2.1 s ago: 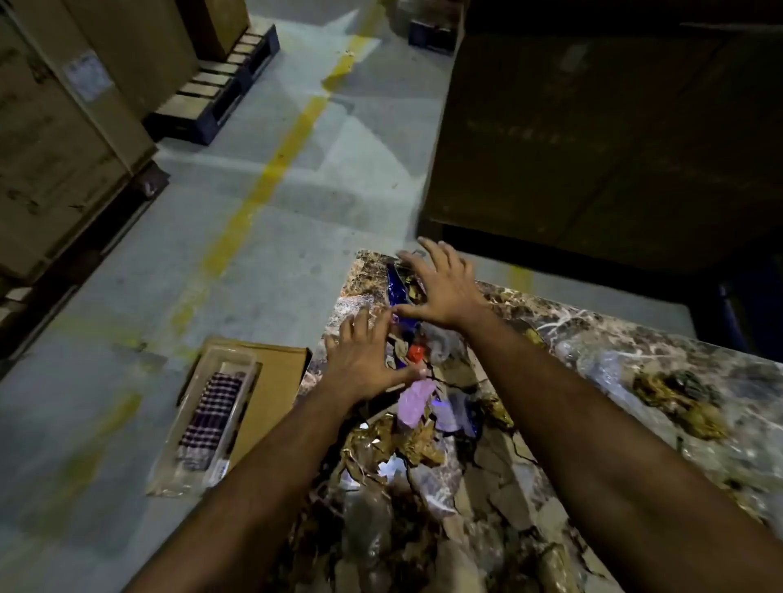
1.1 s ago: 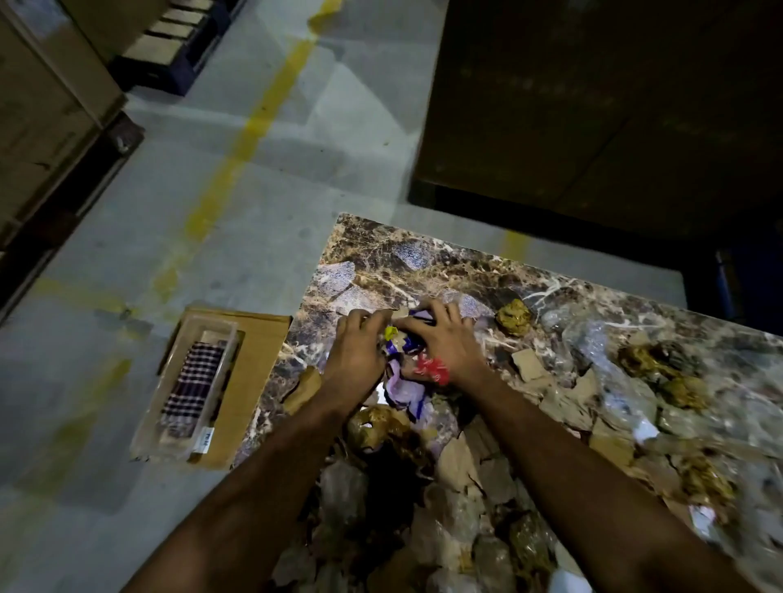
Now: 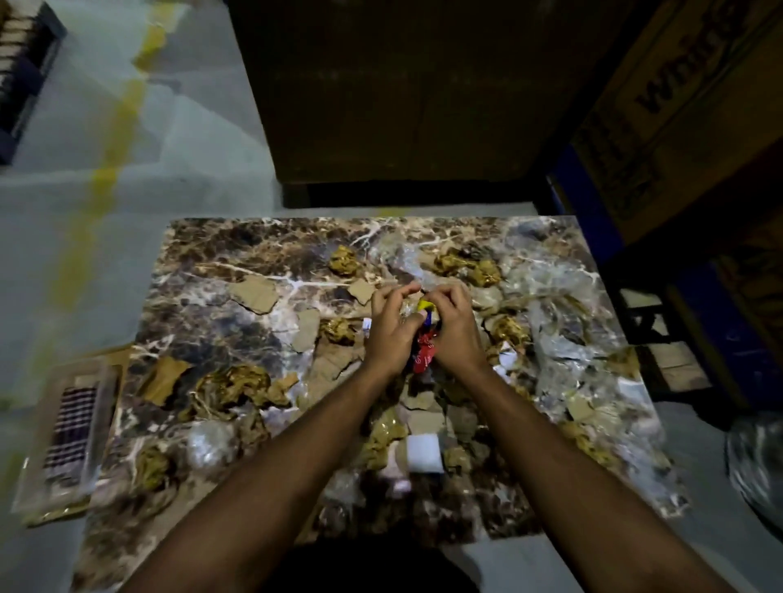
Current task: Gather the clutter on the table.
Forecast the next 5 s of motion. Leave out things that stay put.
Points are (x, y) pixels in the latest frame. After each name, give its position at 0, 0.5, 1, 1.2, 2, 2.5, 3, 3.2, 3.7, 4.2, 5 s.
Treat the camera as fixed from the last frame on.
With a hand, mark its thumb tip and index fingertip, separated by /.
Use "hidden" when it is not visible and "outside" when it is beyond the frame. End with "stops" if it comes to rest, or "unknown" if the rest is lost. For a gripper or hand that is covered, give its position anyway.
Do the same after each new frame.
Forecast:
bunch of colourful wrappers: (425, 336) (440, 335) (403, 352) (448, 313) stops
ball of clear plastic: (210, 445) (210, 445) (210, 445) (210, 445) (205, 447) (207, 427) (273, 382) (283, 388) (300, 396) (372, 354) (417, 364)
small wad of brown tape: (153, 466) (153, 466) (153, 466) (153, 466) (157, 471) (180, 460) (191, 440) (208, 441) (220, 445) (216, 423) hidden
left hand: (421, 314)/(422, 292) (428, 334)/(418, 303) (361, 364)/(359, 333) (295, 397)/(294, 366) (228, 534)/(167, 453) (211, 478)/(195, 452) (224, 461)/(209, 418) (229, 463)/(242, 420) (250, 457)/(235, 458) (242, 441)/(235, 449) (414, 346)/(400, 316)
right hand: (428, 320)/(426, 300) (451, 365)/(439, 303) (413, 353)/(407, 317) (335, 402)/(325, 360) (213, 488)/(182, 424) (213, 455)/(194, 410) (268, 423)/(261, 359) (279, 428)/(268, 365) (298, 429)/(287, 370) (360, 387)/(363, 327) (421, 393)/(432, 305)

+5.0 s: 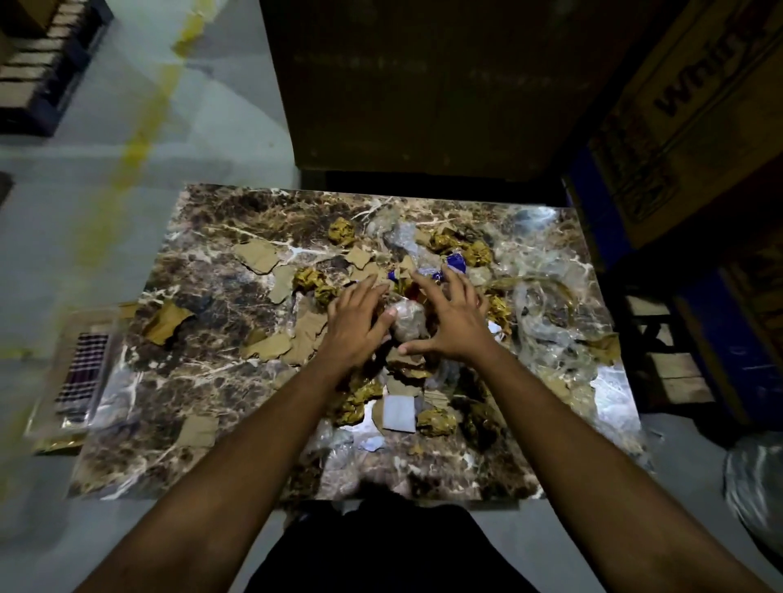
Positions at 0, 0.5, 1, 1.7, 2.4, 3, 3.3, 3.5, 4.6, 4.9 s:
orange-brown cardboard scrap: (166, 322) (166, 322) (173, 315) (204, 369) (215, 378) (195, 348) (281, 304) (345, 298) (352, 318) (352, 318)
beige cardboard scrap: (257, 254) (257, 254) (251, 252) (252, 321) (255, 341) (245, 276) (352, 235) (366, 247) (435, 304) (435, 304)
crumpled clear plastic scrap: (336, 446) (336, 446) (336, 446) (336, 446) (336, 446) (336, 446) (336, 446) (336, 446) (336, 446) (313, 431)
left hand: (394, 305)/(385, 280) (253, 313)/(236, 287) (186, 348)/(179, 312) (222, 413)/(199, 377) (213, 387)/(199, 389) (195, 356)/(177, 365) (289, 306)/(277, 307) (354, 301)/(347, 286) (297, 444)/(286, 388) (302, 463)/(289, 400)
right hand: (396, 350)/(415, 270) (302, 292)/(297, 253) (230, 311)/(229, 259) (224, 389)/(242, 330) (242, 366)/(244, 348) (240, 310)/(226, 285) (353, 247)/(350, 220) (442, 278)/(437, 272) (330, 460)/(326, 397) (297, 460)/(296, 396)

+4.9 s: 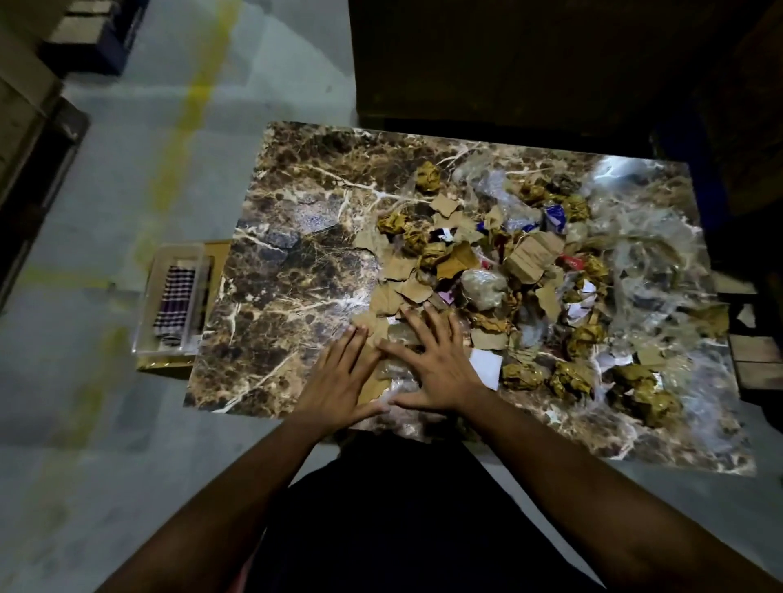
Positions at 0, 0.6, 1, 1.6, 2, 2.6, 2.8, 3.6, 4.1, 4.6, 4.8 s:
large rounded cardboard piece: (371, 379) (374, 346) (373, 352) hidden hidden hidden hidden (451, 281) stops
crumpled clear plastic scrap: (398, 373) (397, 344) (416, 315) (557, 224) (510, 255) (507, 278) (507, 278) hidden hidden hidden hidden
clump of crumpled brown tape: (644, 394) (644, 394) (644, 394) (644, 394) (644, 394) (644, 394) (636, 388) (605, 368) (599, 362) (611, 375) (610, 372)
left hand: (390, 401)/(376, 341) (388, 369)/(378, 317) (384, 366)/(371, 334) (388, 344)/(374, 328) (501, 261)/(478, 257) (492, 269)/(486, 246) (498, 259)/(489, 236) (568, 429)/(597, 401) (576, 393)/(594, 365) (583, 393)/(601, 366) (587, 392)/(597, 369)
right hand: (387, 397)/(384, 338) (400, 361)/(406, 332) (432, 328)/(423, 308) (539, 239)/(548, 215) (502, 270)/(519, 244) (487, 294)/(507, 232) (527, 273)/(549, 220) (599, 376)/(625, 349) (601, 377)/(618, 348) (687, 387)/(708, 377) (665, 384)/(673, 366)

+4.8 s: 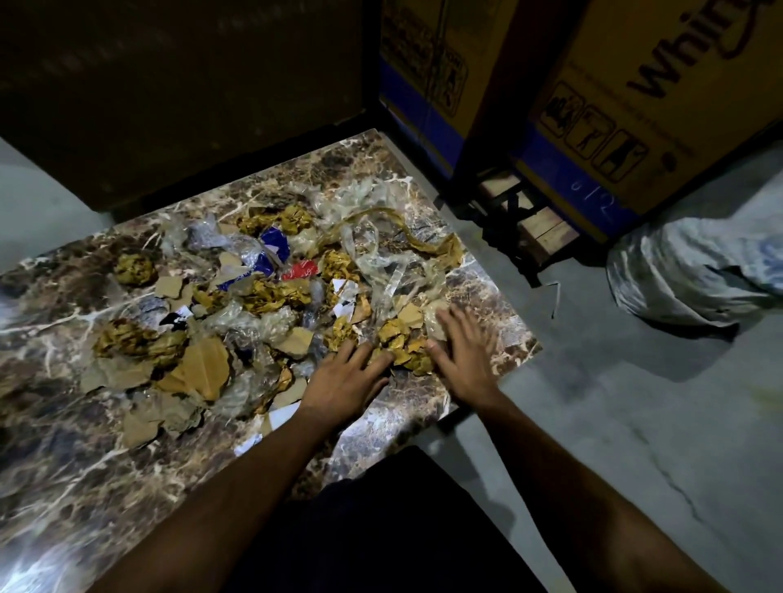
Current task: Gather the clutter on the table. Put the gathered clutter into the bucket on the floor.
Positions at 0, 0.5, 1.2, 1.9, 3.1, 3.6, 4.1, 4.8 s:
clump of crumpled brown tape: (404, 342) (385, 323) (212, 265) (278, 301) stops
strip of clear plastic wrap: hidden hidden hidden hidden (403, 339) (403, 339) (395, 342) (578, 395)
left hand: (387, 378)/(387, 351) (390, 356)/(387, 343) (205, 295)/(217, 291) (186, 361)/(188, 333) (506, 423)/(494, 416) (435, 375)/(423, 367) (406, 362)/(398, 355) (547, 432)/(556, 406)
right hand: (429, 335)/(439, 308) (387, 338)/(396, 312) (224, 281)/(225, 253) (259, 344)/(260, 315) (533, 422)/(529, 406) (469, 396)/(472, 386) (455, 389)/(456, 378) (580, 420)/(566, 391)

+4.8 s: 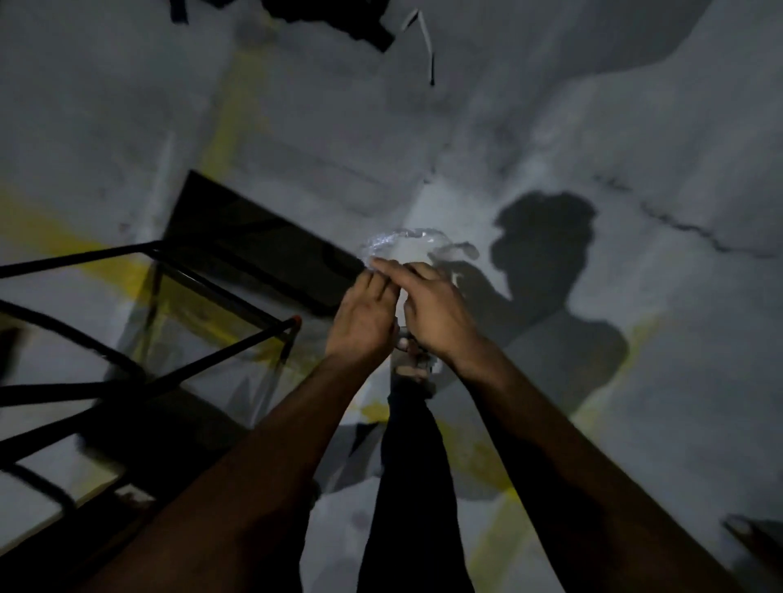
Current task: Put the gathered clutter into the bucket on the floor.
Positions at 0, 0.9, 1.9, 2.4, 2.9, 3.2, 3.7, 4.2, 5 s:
strip of clear plastic wrap: (410, 242) hidden outside outside outside outside hidden hidden hidden

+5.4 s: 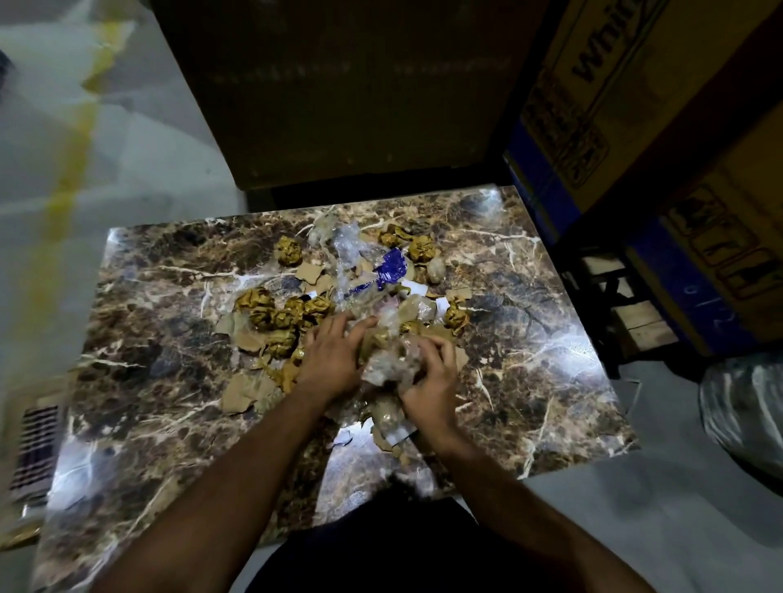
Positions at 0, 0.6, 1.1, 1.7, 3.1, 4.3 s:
large tangle of clear film and tape: (389, 357) (340, 347) (344, 352) (357, 381) stops
white square scrap: (394, 428) (394, 428) (394, 428) (394, 428) (384, 323) hidden
small clear plastic wad: hidden (323, 457) (323, 457) (323, 457) (323, 457) (245, 427)
left hand: (382, 367)/(369, 316) (362, 368)/(353, 370) (351, 335)/(334, 300) (363, 352)/(365, 329) (361, 357)/(354, 320) (287, 415)/(272, 403)
right hand: (398, 370)/(407, 339) (331, 332)/(339, 309) (322, 351)/(346, 288) (405, 454)/(406, 388) (372, 339)/(376, 315) (321, 363)/(317, 321)

